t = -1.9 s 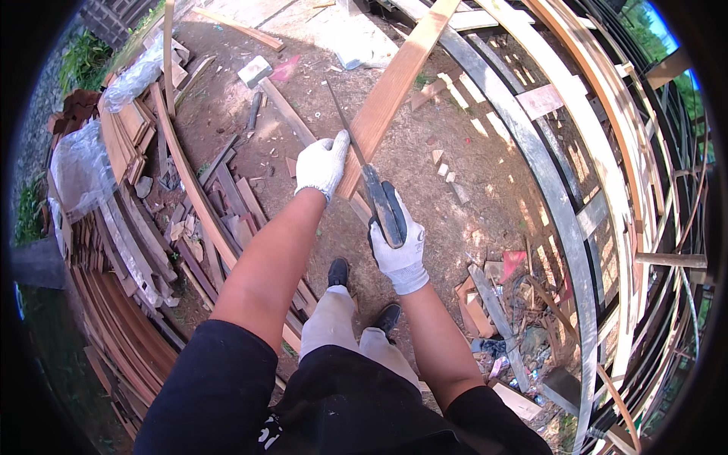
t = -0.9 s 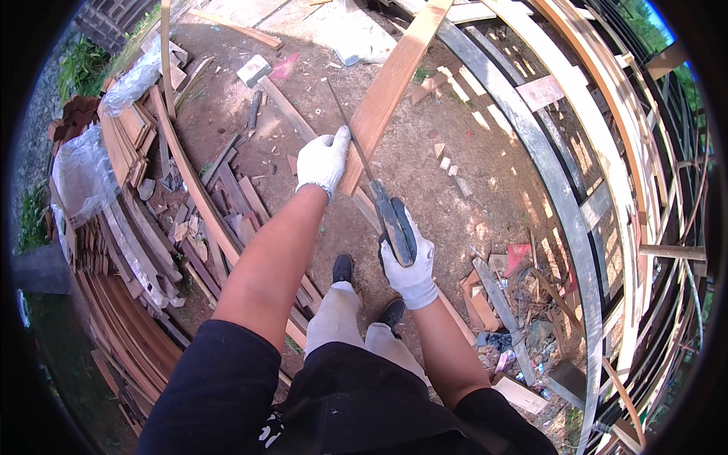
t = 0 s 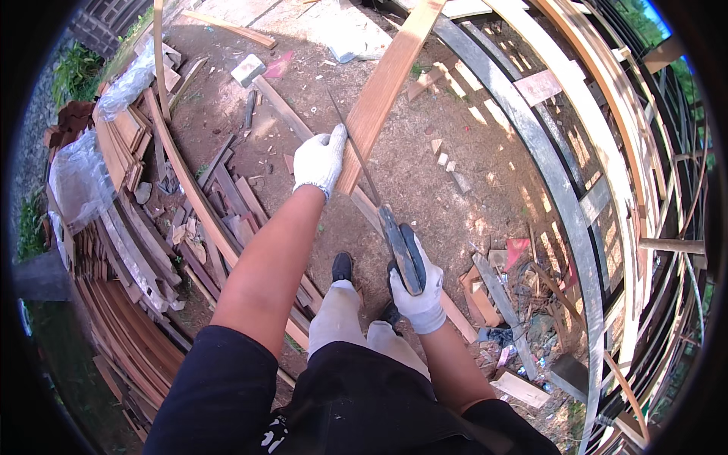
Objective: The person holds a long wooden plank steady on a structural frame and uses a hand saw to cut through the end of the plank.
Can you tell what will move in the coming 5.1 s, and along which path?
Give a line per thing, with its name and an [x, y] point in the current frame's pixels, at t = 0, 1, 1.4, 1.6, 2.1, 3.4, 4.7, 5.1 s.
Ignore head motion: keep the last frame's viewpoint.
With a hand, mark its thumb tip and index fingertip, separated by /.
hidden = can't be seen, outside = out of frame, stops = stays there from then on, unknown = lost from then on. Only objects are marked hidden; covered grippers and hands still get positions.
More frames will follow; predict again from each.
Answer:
hand saw with dark handle: [383, 209] [400, 244] [393, 238] [377, 175] [377, 150] [384, 171] [399, 227] [400, 254]
long reddish wooden plank: [388, 78] [392, 74] [389, 75] [404, 73] [410, 68] [409, 66] [394, 78] [391, 77]
right hand: [398, 269]/[408, 228] [401, 295]/[415, 255] [402, 293]/[414, 252] [388, 239]/[401, 201] [384, 217]/[401, 177] [394, 231]/[408, 193] [405, 274]/[417, 236] [406, 296]/[414, 257]

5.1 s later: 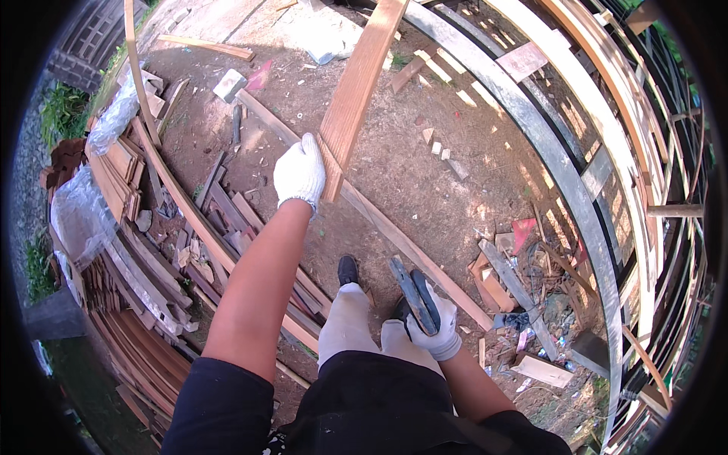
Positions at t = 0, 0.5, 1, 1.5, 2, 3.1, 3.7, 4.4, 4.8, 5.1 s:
hand saw with dark handle: [392, 258] [377, 238] [371, 212] [367, 196] [357, 164] [352, 175] [408, 262] [354, 147] [374, 187] [396, 239]
long reddish wooden plank: [361, 74] [369, 72] [372, 73] [369, 71] [374, 61] [364, 63] [357, 60] [375, 60] [364, 80] [351, 87]
left hand: [310, 135]/[311, 154] [311, 133]/[306, 148] [313, 132]/[308, 148] [317, 133]/[318, 151] [319, 131]/[323, 147] [312, 136]/[317, 154] [311, 135]/[316, 152] [317, 127]/[321, 143] [323, 132]/[324, 145] [312, 140]/[313, 145]
right hand: [404, 300]/[407, 260] [394, 287]/[401, 246] [387, 267]/[396, 228] [387, 245]/[395, 202] [381, 221]/[389, 181] [383, 234]/[390, 196] [419, 303]/[424, 264] [383, 211]/[388, 170] [397, 238]/[403, 202] [410, 282]/[416, 244]

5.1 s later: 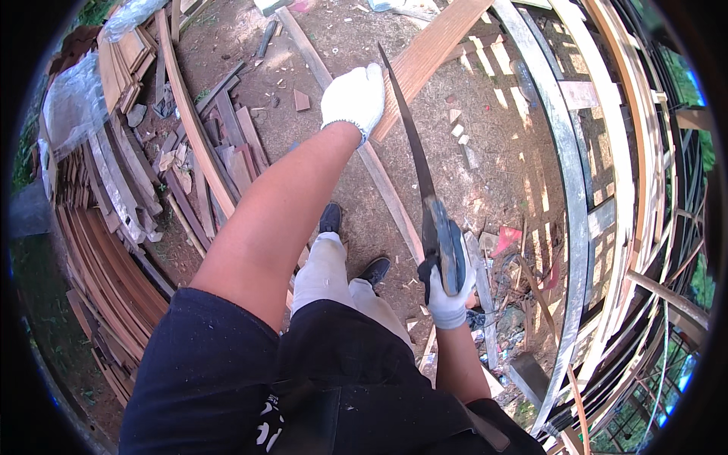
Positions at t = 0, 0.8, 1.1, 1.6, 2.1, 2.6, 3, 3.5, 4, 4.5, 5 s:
hand saw with dark handle: [430, 202] [419, 93] [431, 215] [428, 201] [426, 170] [422, 158] [422, 224] [416, 180] [422, 148] [423, 121] [424, 113]
long reddish wooden plank: [439, 40] [461, 39] [449, 39] [448, 39] [453, 42] [455, 40] [441, 40] [448, 37] [454, 42] [464, 42] [462, 39]
left hand: [378, 71]/[371, 77] [391, 68]/[381, 81] [380, 76]/[373, 78] [381, 80]/[374, 77] [390, 75]/[380, 81] [392, 70]/[380, 83] [378, 66]/[361, 79] [372, 63]/[357, 74] [377, 62]/[366, 75] [384, 63]/[371, 81] [396, 68]/[383, 87]
right hand: [430, 251]/[448, 215] [416, 162]/[439, 131] [431, 260]/[446, 223] [427, 250]/[443, 212] [425, 223]/[441, 188] [423, 216]/[441, 180] [424, 270]/[442, 232] [410, 240]/[428, 205] [413, 209]/[435, 172] [417, 188]/[436, 153] [428, 178]/[450, 141]

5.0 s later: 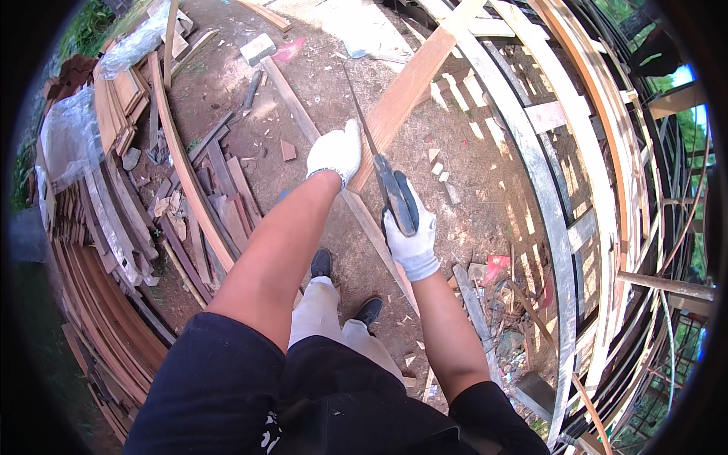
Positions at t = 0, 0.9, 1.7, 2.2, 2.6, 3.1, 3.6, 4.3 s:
hand saw with dark handle: [380, 163] [393, 232] [381, 231] [383, 226] [369, 165] [372, 173] [378, 188] [392, 263]
long reddish wooden plank: [411, 85] [399, 82] [429, 36] [436, 33] [431, 48] [404, 76] [403, 80] [396, 85]
left hand: [354, 124]/[346, 141] [343, 125]/[339, 146] [331, 130]/[324, 139] [334, 125]/[327, 141] [335, 122]/[329, 144] [342, 127]/[336, 146] [345, 126]/[340, 146] [337, 125]/[326, 142]
right hand: [391, 219]/[406, 184] [400, 277]/[410, 244] [385, 277]/[404, 240] [387, 274]/[407, 238] [373, 215]/[390, 182] [383, 235]/[398, 202] [394, 250]/[408, 215] [398, 301]/[412, 266]

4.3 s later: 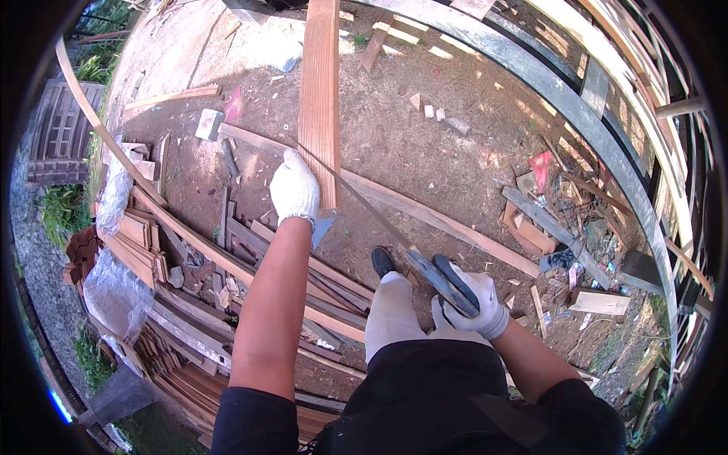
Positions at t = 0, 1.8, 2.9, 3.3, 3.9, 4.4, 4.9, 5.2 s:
hand saw with dark handle: [412, 251] [434, 267] [383, 207] [435, 256] [368, 181] [358, 175] [342, 170] [434, 268]
long reddish wooden plank: [320, 74] [318, 53] [323, 71] [320, 69] [333, 64] [332, 71] [336, 71] [322, 75]
left hand: [292, 149]/[299, 166] [291, 153]/[302, 170] [299, 147]/[309, 163] [295, 151]/[303, 164] [303, 141]/[313, 157] [304, 142]/[313, 155] [295, 143]/[302, 156] [283, 149]/[291, 160]
right hand: [439, 286]/[433, 245] [461, 315]/[456, 269] [421, 257]/[413, 212] [469, 306]/[457, 263] [406, 229]/[400, 188] [394, 219]/[387, 179] [374, 218]/[370, 176] [467, 311]/[464, 273]

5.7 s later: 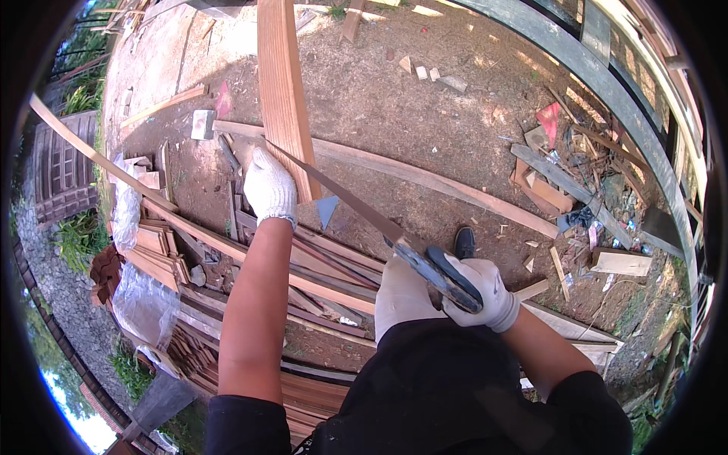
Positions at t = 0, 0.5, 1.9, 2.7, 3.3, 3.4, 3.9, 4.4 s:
hand saw with dark handle: [399, 239] [387, 234] [294, 166] [273, 132] [298, 149] [358, 206] [326, 169] [313, 156]
long reddish wooden plank: [280, 66] [280, 66] [258, 35] [263, 41] [250, 64] [242, 60] [229, 67] [231, 70]
left hand: [257, 147]/[268, 158] [259, 148]/[268, 160] [258, 181]/[285, 181] [266, 164]/[294, 162] stops
right hand: [454, 288]/[434, 246] [436, 284]/[423, 239] [337, 200]/[314, 155] [308, 158]/[305, 126] [338, 184]/[334, 145] [412, 266]/[395, 212] [388, 215]/[376, 172] [366, 198]/[360, 156]

